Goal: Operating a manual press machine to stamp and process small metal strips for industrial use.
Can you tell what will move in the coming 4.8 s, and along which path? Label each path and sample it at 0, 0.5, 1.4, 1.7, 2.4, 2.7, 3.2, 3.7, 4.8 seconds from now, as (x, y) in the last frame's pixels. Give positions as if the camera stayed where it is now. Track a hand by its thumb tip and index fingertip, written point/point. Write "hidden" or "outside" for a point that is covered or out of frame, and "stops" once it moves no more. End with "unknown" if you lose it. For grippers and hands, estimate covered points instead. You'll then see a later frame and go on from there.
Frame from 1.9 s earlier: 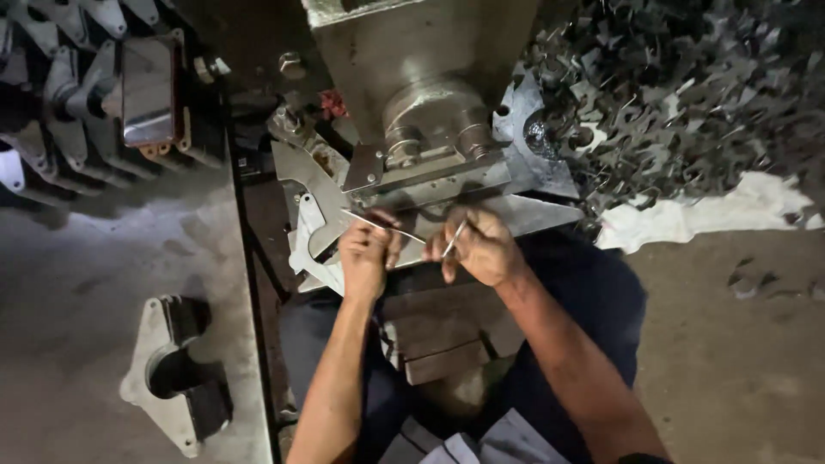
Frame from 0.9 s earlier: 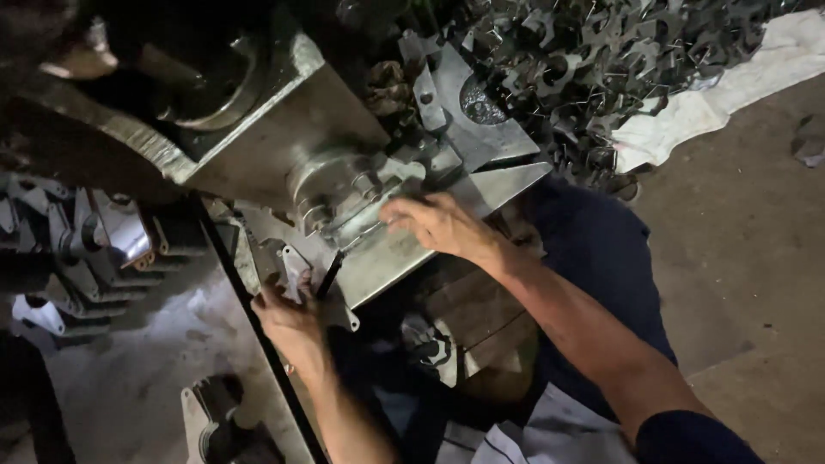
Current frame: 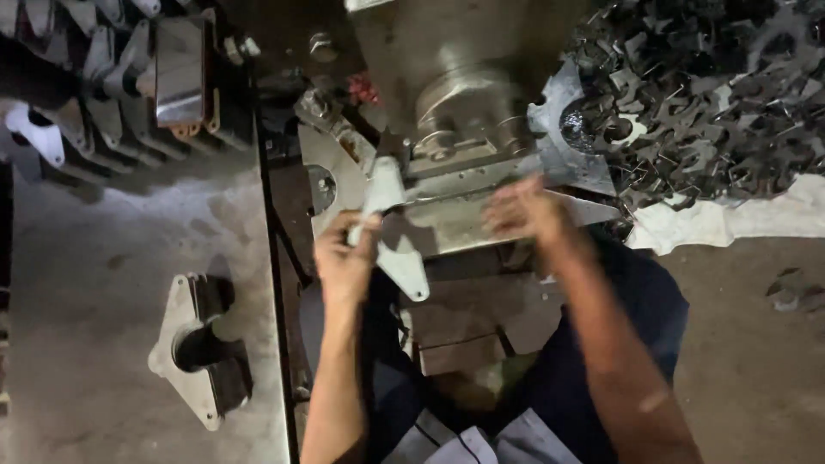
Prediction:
stack of grey notched metal plates: (181, 351) (181, 351) (181, 351) (181, 351) (181, 351) (181, 351) (181, 351) (181, 351) (172, 331)
grey notched metal plate: (379, 229) (414, 183) (448, 201) (429, 224) (449, 178) (446, 175) (466, 165) hidden hidden
left hand: (377, 220)/(375, 224) (406, 207)/(413, 214) (431, 219)/(430, 195) (398, 211)/(402, 212) (435, 219)/(438, 211) (438, 217)/(441, 212) (427, 215)/(430, 208) (426, 223)/(426, 212) (196, 316)/(136, 310)
right hand: (533, 167)/(495, 200) (429, 197)/(428, 219) (478, 191)/(460, 201) (488, 220)/(467, 219) (477, 207)/(466, 200) (465, 201)/(461, 191) (492, 177)/(491, 167) (587, 144)/(579, 151) (408, 202)/(408, 209)

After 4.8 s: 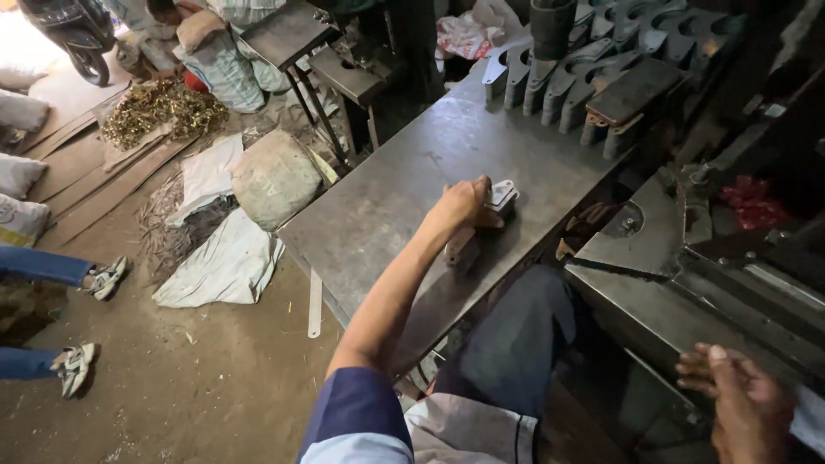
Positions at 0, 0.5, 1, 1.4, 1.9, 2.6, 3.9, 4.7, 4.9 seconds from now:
stack of grey notched metal plates: (480, 217) (488, 238) (491, 246) (491, 257) (503, 272) (577, 283) (595, 275) (584, 281) (582, 280)
left hand: (499, 225)/(484, 188) (491, 242)/(484, 214) (486, 235)/(485, 224) (485, 231)/(480, 232) (499, 250)/(495, 249) (585, 261)/(576, 255) (609, 274)/(596, 246) (586, 263)/(584, 263) (590, 273)/(582, 260)
right hand: (716, 350)/(703, 354) (642, 356)/(631, 353) (537, 333)/(529, 330) (512, 309)/(501, 306) (492, 305)/(492, 302) (545, 308)/(551, 305) (563, 308)/(565, 299) (533, 321)/(546, 304) (537, 322)/(547, 306)

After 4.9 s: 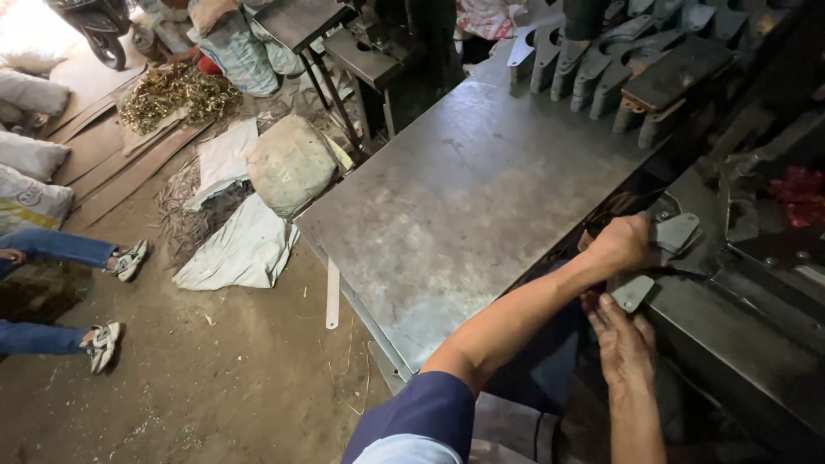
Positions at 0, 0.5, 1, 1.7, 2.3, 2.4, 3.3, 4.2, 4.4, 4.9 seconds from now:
stack of grey notched metal plates: (648, 254) (649, 252) (650, 253) (657, 238) (708, 236) (699, 227) (672, 229) stops
grey notched metal plate: hidden hidden hidden hidden hidden hidden (803, 296) outside (820, 280) outside
left hand: (655, 246)/(644, 233) (655, 251)/(650, 219) (649, 246)/(646, 214) (664, 230)/(666, 207) (716, 225)/(713, 198) (712, 214)/(682, 193) (811, 279)/(777, 298) (779, 295)/(779, 301) (774, 297)/(776, 299) outside
right hand: (604, 301)/(612, 284) (607, 301)/(619, 279) (614, 307)/(614, 291) (655, 290)/(636, 265) (682, 317)/(664, 297) (693, 323)/(675, 300) (815, 325)/(761, 318) outside/(805, 318) outside/(793, 314) outside

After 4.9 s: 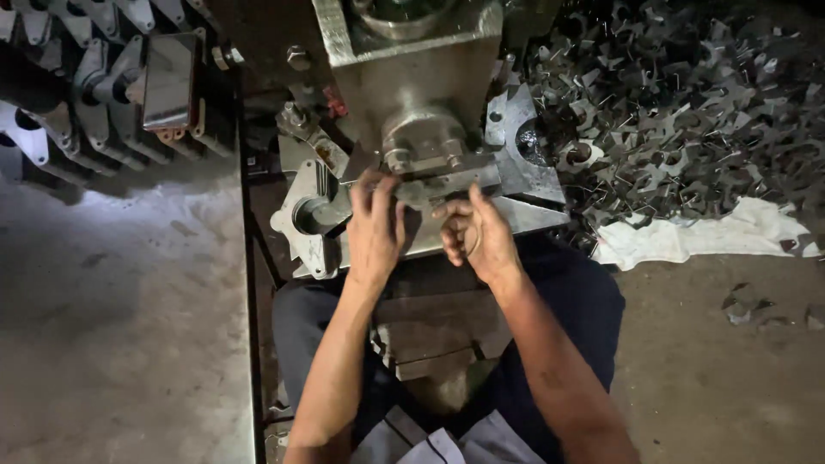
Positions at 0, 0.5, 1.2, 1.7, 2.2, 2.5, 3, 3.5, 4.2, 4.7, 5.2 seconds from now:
grey notched metal plate: (419, 196) (420, 208) (449, 185) (449, 184) (452, 177) hidden hidden hidden hidden hidden hidden
grey notched metal plate: hidden hidden hidden hidden hidden (368, 241) (385, 211) (383, 222) (395, 230) (418, 204) (422, 197)
left hand: (395, 205)/(387, 183) (407, 203)/(412, 194) (428, 223)/(432, 217) (318, 209)/(284, 209) (295, 213)/(276, 220) (356, 231)/(351, 250) (371, 197)/(374, 219) (372, 236)/(369, 240) (380, 221)/(382, 225) (387, 242)/(389, 233) (271, 222)/(230, 209)
right hand: (485, 185)/(439, 218) (458, 225)/(448, 229) (472, 213)/(455, 203) (469, 206)/(453, 197) (473, 184)/(475, 179) (627, 150)/(613, 156) (413, 227)/(408, 238) (409, 227)/(408, 242) (455, 209)/(427, 202) (440, 228)/(425, 218) (437, 223)/(423, 216)

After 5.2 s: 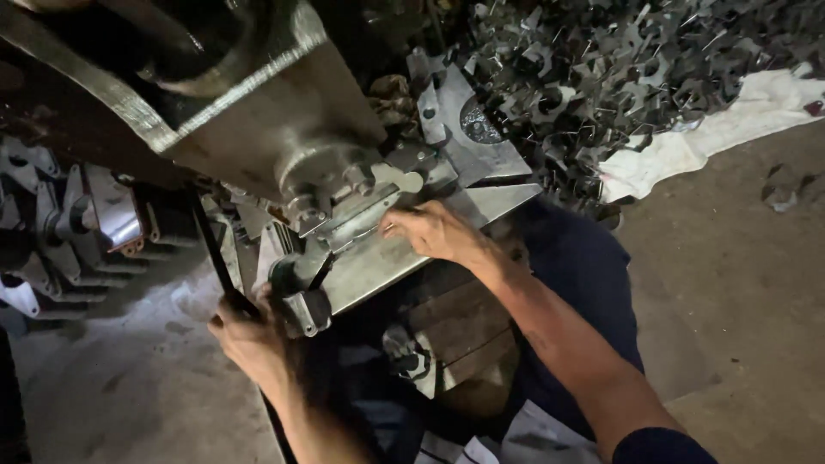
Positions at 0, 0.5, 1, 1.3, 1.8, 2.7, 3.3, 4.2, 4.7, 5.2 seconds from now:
grey notched metal plate: (379, 206) (395, 184) hidden hidden hidden hidden hidden hidden hidden hidden
grey notched metal plate: hidden hidden (310, 284) (349, 264) (349, 243) (368, 236) (366, 227) (365, 226) (355, 228) hidden
left hand: (257, 286)/(217, 290) (276, 285)/(272, 313) (305, 293)/(303, 300) (340, 266)/(345, 281) (353, 264)/(357, 267) (353, 255)/(336, 240) (370, 254)/(365, 234) (315, 270)/(303, 262) (258, 298)/(254, 317) (317, 284)/(319, 301)
right hand: (404, 223)/(386, 223) (401, 193)/(394, 176) (508, 132)/(494, 135) (376, 272)/(383, 288) (372, 247)/(380, 264) (393, 217)/(396, 236) (379, 256)/(371, 259) (378, 237)/(376, 203) (385, 238)/(383, 232) (402, 224)/(394, 243)

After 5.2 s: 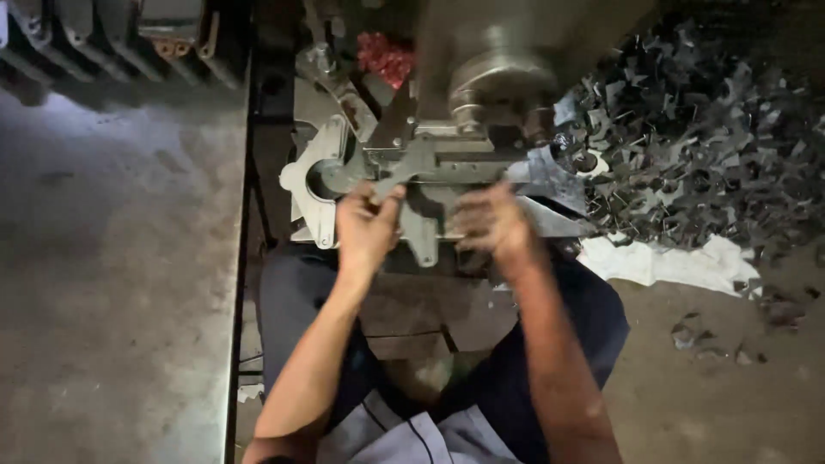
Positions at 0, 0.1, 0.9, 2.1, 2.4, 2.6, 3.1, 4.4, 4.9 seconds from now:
grey notched metal plate: (407, 198) (412, 198) (419, 181) (466, 168) (473, 165) (475, 167) (493, 177) hidden hidden
left hand: (396, 193)/(384, 210) (406, 191)/(402, 211) (410, 202)/(410, 203) (440, 205)/(443, 189) (442, 211)/(446, 200) (443, 212)/(447, 202) (318, 170)/(270, 155) (388, 196)/(384, 217) (393, 207)/(390, 203)
right hand: (506, 191)/(476, 202) (438, 218)/(424, 235) (440, 197)/(429, 218) (485, 200)/(471, 185) (493, 200)/(481, 186) (498, 204)/(483, 190) (506, 186)/(536, 158) (422, 219)/(409, 234) (420, 201)/(413, 225)

